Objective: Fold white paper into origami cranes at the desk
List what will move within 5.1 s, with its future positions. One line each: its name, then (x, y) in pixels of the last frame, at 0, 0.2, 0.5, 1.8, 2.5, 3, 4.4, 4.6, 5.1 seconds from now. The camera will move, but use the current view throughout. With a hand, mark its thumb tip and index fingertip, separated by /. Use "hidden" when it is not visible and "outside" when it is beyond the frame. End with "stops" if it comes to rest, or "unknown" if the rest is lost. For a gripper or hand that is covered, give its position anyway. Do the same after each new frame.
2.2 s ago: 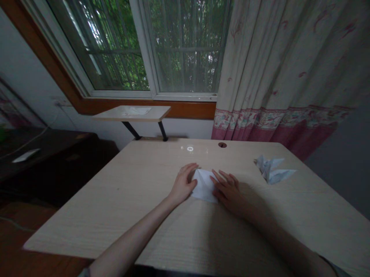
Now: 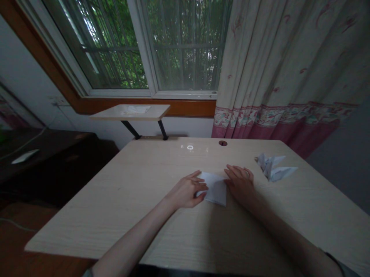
left hand: (204, 194)/(210, 193) (200, 190)/(212, 190) (201, 189)/(211, 185) (209, 197)/(208, 180) (209, 196)/(208, 169) (212, 202)/(209, 169) (211, 206)/(210, 171) (211, 205)/(210, 170) (210, 205)/(212, 181)
right hand: (229, 178)/(224, 172) (230, 178)/(223, 173) (228, 180)/(218, 177) (222, 185)/(215, 181) (223, 184)/(215, 178) (226, 179)/(221, 170) (227, 177)/(225, 178) (226, 178)/(223, 179) (224, 180)/(220, 178)

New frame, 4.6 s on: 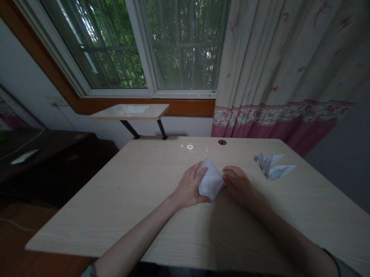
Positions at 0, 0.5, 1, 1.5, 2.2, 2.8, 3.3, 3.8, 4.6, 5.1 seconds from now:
left hand: (210, 204)/(209, 168) (210, 203)/(212, 180) (207, 188)/(211, 181) (206, 188)/(205, 168) (203, 175)/(200, 163) (194, 169)/(193, 165) (194, 172)/(195, 166) (193, 170)/(195, 168) (198, 174)/(195, 173) (198, 176)/(200, 174)
right hand: (225, 177)/(223, 178) (223, 179)/(220, 177) (223, 179)/(218, 177) (222, 181)/(216, 172) (218, 186)/(211, 172) (218, 186)/(211, 174) (216, 190)/(209, 177) (216, 192)/(208, 178) (218, 187)/(211, 175) (217, 187)/(211, 176)

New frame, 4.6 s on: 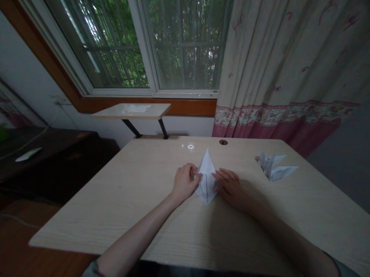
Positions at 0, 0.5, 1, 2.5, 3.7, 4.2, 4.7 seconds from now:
white folded origami paper: (207, 178) (206, 180) (206, 180) (209, 191) stops
left hand: (199, 174)/(196, 173) (198, 176)/(201, 174) (200, 179)/(200, 167) (204, 182)/(207, 181) (212, 204)/(207, 184) (212, 197)/(208, 184) (207, 187)/(207, 183)
right hand: (219, 187)/(212, 175) (218, 188)/(212, 176) (219, 188)/(211, 180) (217, 190)/(210, 187) (219, 184)/(214, 183) (219, 184)/(217, 184) (220, 184)/(219, 184)

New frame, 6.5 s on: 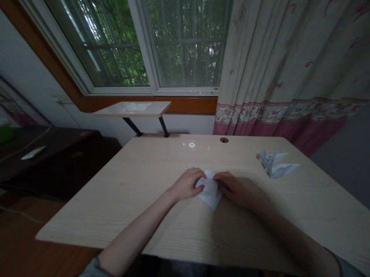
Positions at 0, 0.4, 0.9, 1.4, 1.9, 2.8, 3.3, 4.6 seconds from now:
left hand: (202, 186)/(207, 180) (203, 179)/(203, 182) (202, 178)/(201, 178) (202, 179)/(206, 177) (204, 183)/(206, 178) (218, 206)/(207, 186) (211, 199)/(207, 178) (210, 189)/(208, 186)
right hand: (221, 186)/(214, 181) (221, 183)/(215, 181) (222, 178)/(218, 174) (222, 180)/(214, 174) (219, 182)/(211, 175) (220, 183)/(210, 176) (221, 182)/(213, 177) (221, 186)/(217, 184)

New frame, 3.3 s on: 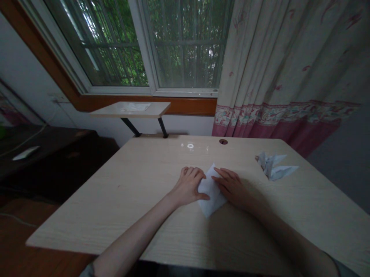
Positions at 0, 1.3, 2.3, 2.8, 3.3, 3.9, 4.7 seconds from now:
left hand: (210, 201)/(206, 180) (209, 192)/(207, 188) (208, 188)/(205, 190) (208, 187)/(204, 188) (209, 186)/(205, 185) stops
right hand: (221, 184)/(212, 179) (220, 188)/(216, 186) (218, 185)/(217, 188) (218, 185)/(217, 186) (219, 184)/(217, 185) (223, 184)/(218, 187) (224, 187)/(211, 181)

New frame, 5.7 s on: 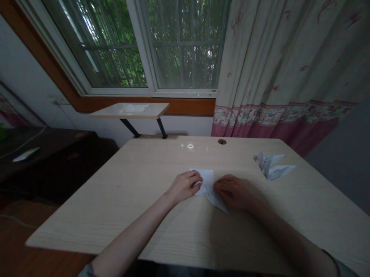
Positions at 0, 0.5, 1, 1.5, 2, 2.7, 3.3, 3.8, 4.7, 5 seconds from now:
left hand: (201, 184)/(203, 183) (205, 190)/(204, 181) (207, 195)/(205, 186) (201, 186)/(205, 181) (201, 184)/(208, 186) (209, 190)/(208, 188) (209, 189)/(207, 185) (210, 188)/(207, 185) (207, 195)/(208, 187) (207, 194)/(209, 186)
right hand: (220, 191)/(213, 192) (220, 187)/(211, 182) (218, 188)/(211, 180) (223, 187)/(213, 184) (221, 189)/(214, 189) (216, 188)/(213, 189) (217, 185)/(213, 183) (217, 184)/(213, 184) (222, 185)/(212, 183) (222, 188)/(211, 185)

